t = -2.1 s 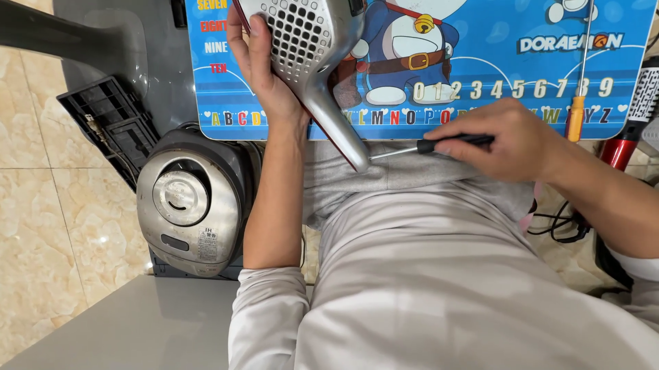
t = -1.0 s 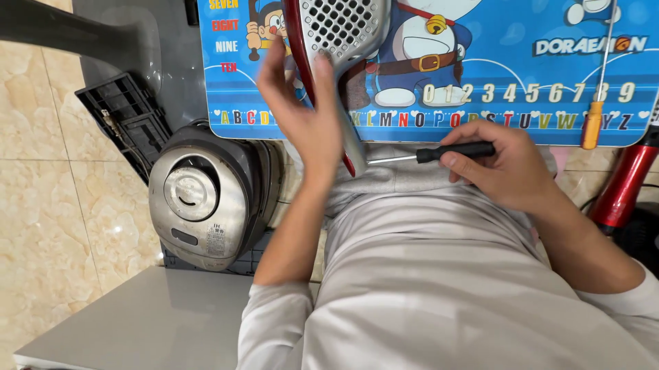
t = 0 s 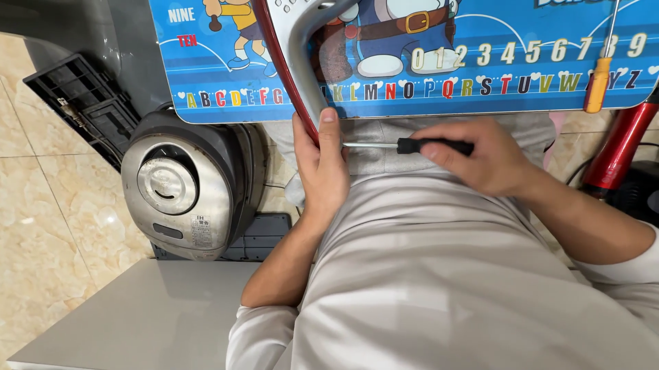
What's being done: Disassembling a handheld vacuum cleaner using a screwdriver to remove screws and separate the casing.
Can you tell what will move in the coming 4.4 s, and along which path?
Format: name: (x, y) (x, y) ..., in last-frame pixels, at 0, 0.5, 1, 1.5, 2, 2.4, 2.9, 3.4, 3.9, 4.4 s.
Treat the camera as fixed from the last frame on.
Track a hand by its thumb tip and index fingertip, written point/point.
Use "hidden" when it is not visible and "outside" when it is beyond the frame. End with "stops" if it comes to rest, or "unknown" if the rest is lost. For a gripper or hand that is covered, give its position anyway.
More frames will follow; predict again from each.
black-handled screwdriver: (412, 146) (423, 132) (414, 132) (420, 136) (420, 136) (420, 134) (419, 138) (420, 136) (423, 136) (425, 139)
left hand: (328, 111)/(330, 118) (328, 114)/(332, 101) (325, 115)/(331, 106) (325, 116)/(330, 105) (321, 115)/(329, 106) (324, 113)/(331, 103) (324, 112)/(330, 103) (324, 113)/(330, 103) (326, 112)/(335, 94) (335, 116)/(355, 134)
right hand: (427, 152)/(414, 145) (442, 137)/(429, 125) (439, 142)/(423, 135) (448, 146)/(434, 119) (435, 150)/(437, 121) (436, 142)/(432, 115) (438, 131)/(424, 120) (435, 148)/(429, 120) (437, 147)/(433, 116) (444, 125)/(427, 119)

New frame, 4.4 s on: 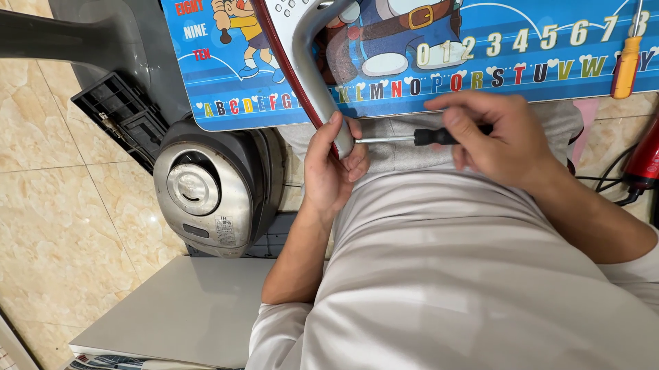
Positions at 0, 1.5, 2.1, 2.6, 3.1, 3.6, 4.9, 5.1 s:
red and silver handheld vacuum cleaner: (292, 36) (293, 33) (296, 25) (295, 19) (294, 18) (293, 13) outside outside
black-handled screwdriver: (427, 137) (432, 132) (489, 104) (487, 106) (485, 105) (487, 103) outside outside
left hand: (333, 119)/(355, 135) (335, 121)/(356, 139) (356, 140)/(363, 131) (354, 146)/(350, 122) (351, 146)/(346, 132) (341, 148)/(337, 129) outside outside
right hand: (446, 121)/(429, 115) (451, 138)/(453, 114) (508, 114)/(524, 86) (508, 114)/(525, 87) (506, 113)/(521, 89) (507, 110)/(524, 86) outside outside

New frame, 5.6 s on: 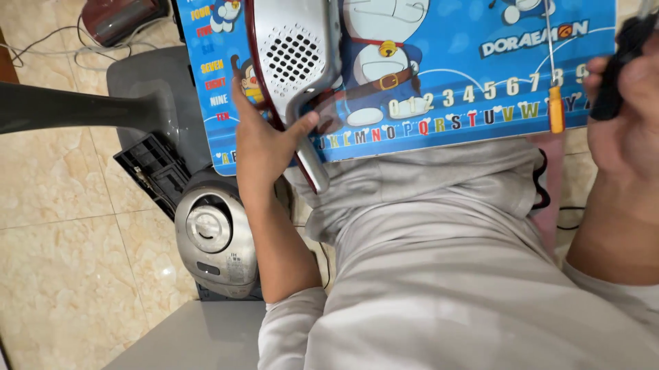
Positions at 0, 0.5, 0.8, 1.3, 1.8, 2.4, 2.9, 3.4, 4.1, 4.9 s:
red and silver handheld vacuum cleaner: (293, 60) (273, 58) (282, 60) (286, 63) (334, 83) (382, 106) (375, 127) (393, 126) (392, 123) (373, 123)
black-handled screwdriver: (630, 41) (615, 43) (606, 48) (599, 58) (522, 44) (489, 48) (486, 99) (487, 83) (478, 78) (471, 75)
left hand: (318, 113)/(245, 70) (290, 125)/(226, 67) (293, 142)/(238, 81) (295, 140)/(238, 89) (363, 156)/(345, 128) (358, 114)/outside (341, 144)/(293, 48) (362, 128)/(306, 52) (352, 118)/(316, 66) (337, 145)/(282, 50)
right hand: (636, 67)/(641, 31) (622, 72)/(637, 44) (615, 74)/(634, 54) (606, 82)/(629, 47) (465, 132)/(487, 51) (413, 147)/(461, 72) (410, 181)/(455, 114) (418, 162)/(460, 99) (414, 153)/(454, 94) (415, 188)/(446, 102)

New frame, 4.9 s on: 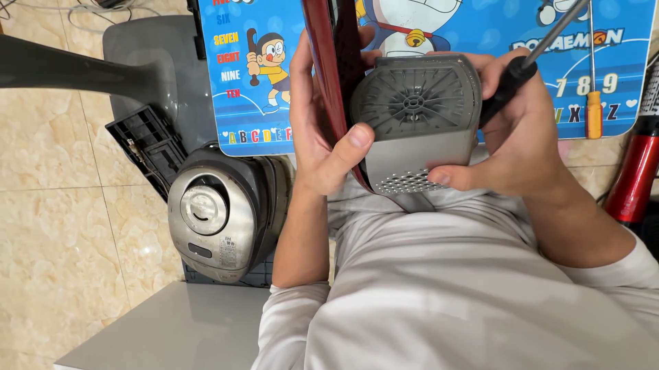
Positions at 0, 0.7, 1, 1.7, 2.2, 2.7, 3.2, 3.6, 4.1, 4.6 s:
red and silver handheld vacuum cleaner: (402, 115) (400, 122) (404, 119) (413, 121) (421, 115) (424, 118) (420, 122) (414, 123) (408, 123) (415, 123)
black-handled screwdriver: (520, 71) (518, 85) (519, 79) (524, 77) (526, 65) (531, 73) (531, 80) (519, 90) (511, 97) (524, 97)
left hand: (372, 131)/(320, 24) (364, 119)/(322, 31) (369, 123)/(325, 32) (377, 126)/(333, 34) (384, 108)/(345, 33) (381, 108)/(358, 48) (378, 112)/(352, 47) (366, 121)/(338, 50) (349, 109)/(337, 52) (356, 94)/(347, 59)
right hand: (441, 186)/(490, 98) (438, 182)/(490, 109) (443, 177)/(491, 105) (455, 172)/(498, 101) (459, 155)/(500, 88) (456, 157)/(501, 95) (451, 164)/(506, 104) (443, 166)/(497, 108) (422, 166)/(487, 111) (428, 160)/(500, 105)

